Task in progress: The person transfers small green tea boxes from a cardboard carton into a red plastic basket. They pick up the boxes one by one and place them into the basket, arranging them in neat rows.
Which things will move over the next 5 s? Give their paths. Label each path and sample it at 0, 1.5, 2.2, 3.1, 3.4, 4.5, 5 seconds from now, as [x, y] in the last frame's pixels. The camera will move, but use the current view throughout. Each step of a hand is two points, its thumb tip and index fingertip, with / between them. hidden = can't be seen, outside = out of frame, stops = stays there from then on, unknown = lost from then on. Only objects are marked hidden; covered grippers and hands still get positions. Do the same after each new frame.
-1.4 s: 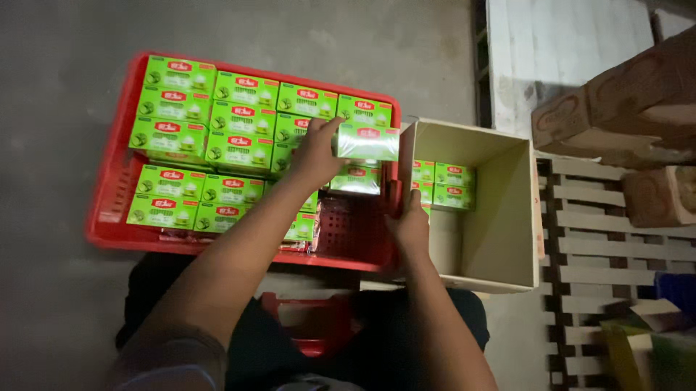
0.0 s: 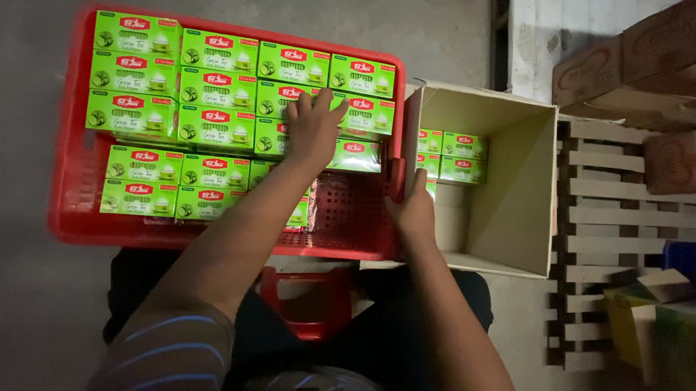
left hand: [339, 134]/[345, 110] [347, 151]/[344, 122] [323, 246]/[313, 244] [321, 246]/[306, 247] [320, 246]/[307, 246] [321, 245]/[308, 242] [321, 243]/[308, 239]
right hand: [388, 205]/[413, 180] [387, 204]/[413, 178] [385, 205]/[408, 184] [387, 205]/[407, 188] [386, 206]/[411, 186] [373, 143]/[382, 128] [371, 137]/[379, 126]

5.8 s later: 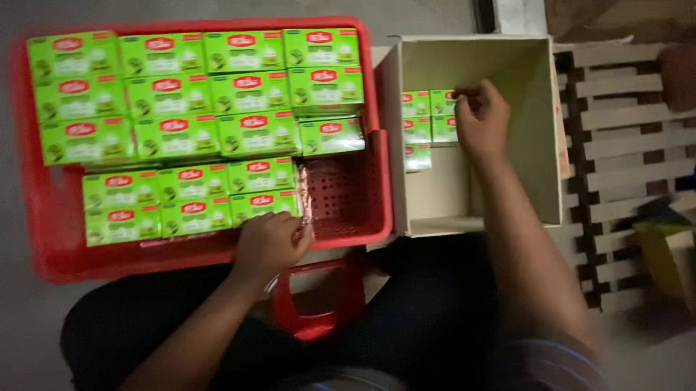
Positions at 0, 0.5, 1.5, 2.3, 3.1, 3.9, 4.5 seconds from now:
green tea box: [416, 157] [411, 162] [460, 179] [291, 210] [331, 131] [335, 126] [333, 125]
left hand: [310, 235]/[297, 238] [311, 239]/[296, 246] [308, 235]/[296, 242] [269, 251]/[255, 197] [313, 165]/[304, 119] [340, 154]/[343, 115] [341, 150]/[337, 112]
right hand: [458, 103]/[454, 94] [428, 173]/[424, 153] [484, 216]/[491, 165] [374, 200]/[408, 159] [377, 194]/[399, 162] stops

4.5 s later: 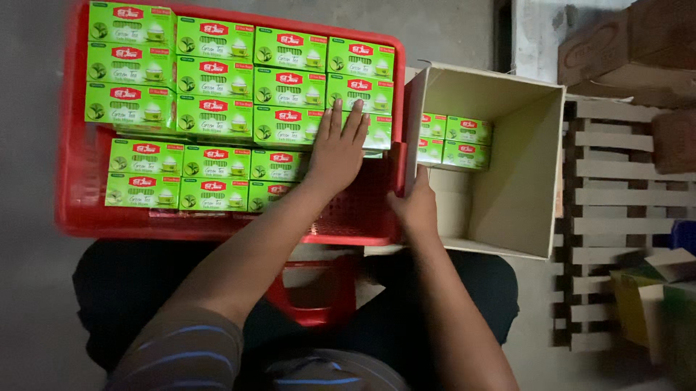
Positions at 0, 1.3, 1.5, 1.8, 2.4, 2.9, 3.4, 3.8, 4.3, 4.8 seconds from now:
green tea box: [465, 154] [465, 154] [465, 154] [471, 153] [461, 169] [474, 157] [488, 149] [368, 220] [248, 218] [145, 155]
left hand: [364, 154]/[369, 119] [315, 216]/[304, 228] [311, 214]/[305, 230] [298, 219]/[298, 227] [294, 221]/[294, 226] [303, 218]/[301, 226] [315, 215]/[305, 224] [329, 260]/[311, 196] [217, 251]/[205, 203] [112, 179]/[95, 134]
right hand: [392, 198]/[415, 172] [483, 158]/[485, 148] [476, 151]/[478, 137] [454, 183]/[470, 149] [464, 174]/[467, 166] [485, 177]/[485, 159] [494, 186]/[510, 144] [391, 252]/[395, 209] [321, 247]/[327, 198] [342, 230]/[343, 217]

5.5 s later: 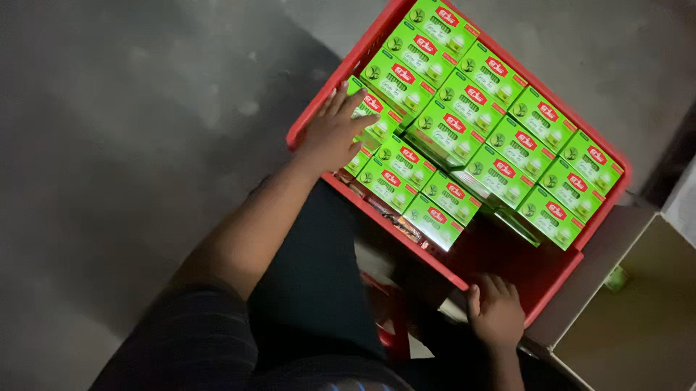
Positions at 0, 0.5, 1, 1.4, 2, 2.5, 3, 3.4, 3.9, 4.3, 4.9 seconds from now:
green tea box: [575, 268] [575, 268] [575, 268] [575, 268] [575, 268] [577, 263] [599, 268] outside [538, 309] [440, 250] [351, 143]
left hand: [361, 145]/[377, 122] [356, 152]/[381, 123] [405, 202]/[417, 195] [435, 250]/[442, 239] [449, 242]/[436, 247] [423, 240]/[421, 238] [430, 238]/[426, 241] [449, 238]/[434, 244] [477, 306]/[515, 260] [399, 254]/[431, 222] [326, 151]/[352, 114]
right hand: [475, 292]/[476, 287] [473, 290]/[471, 282] [471, 290]/[469, 291] [470, 288]/[471, 285] [659, 298]/[661, 295] [565, 284]/[591, 261] [586, 293]/[599, 273] [687, 346]/outside [524, 342]/[569, 315] [465, 305]/[502, 262] [477, 272]/[487, 257]

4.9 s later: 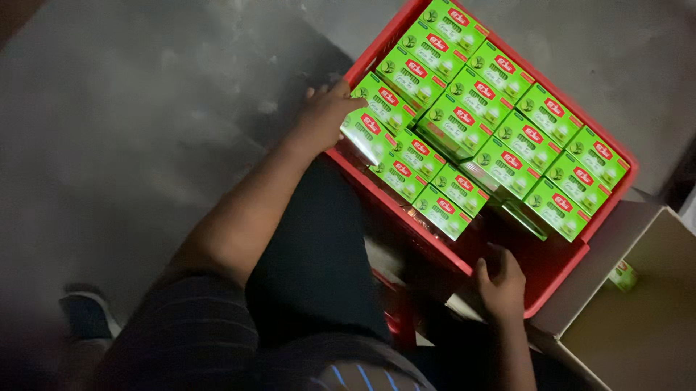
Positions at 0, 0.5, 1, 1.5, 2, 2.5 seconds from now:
green tea box: [364, 134] [360, 127] [358, 123] stops
left hand: [341, 142]/[367, 108] [369, 158]/[389, 114] [391, 159]/[393, 116] [391, 160]/[394, 116] [390, 159]/[393, 116] [405, 160]/[406, 135]

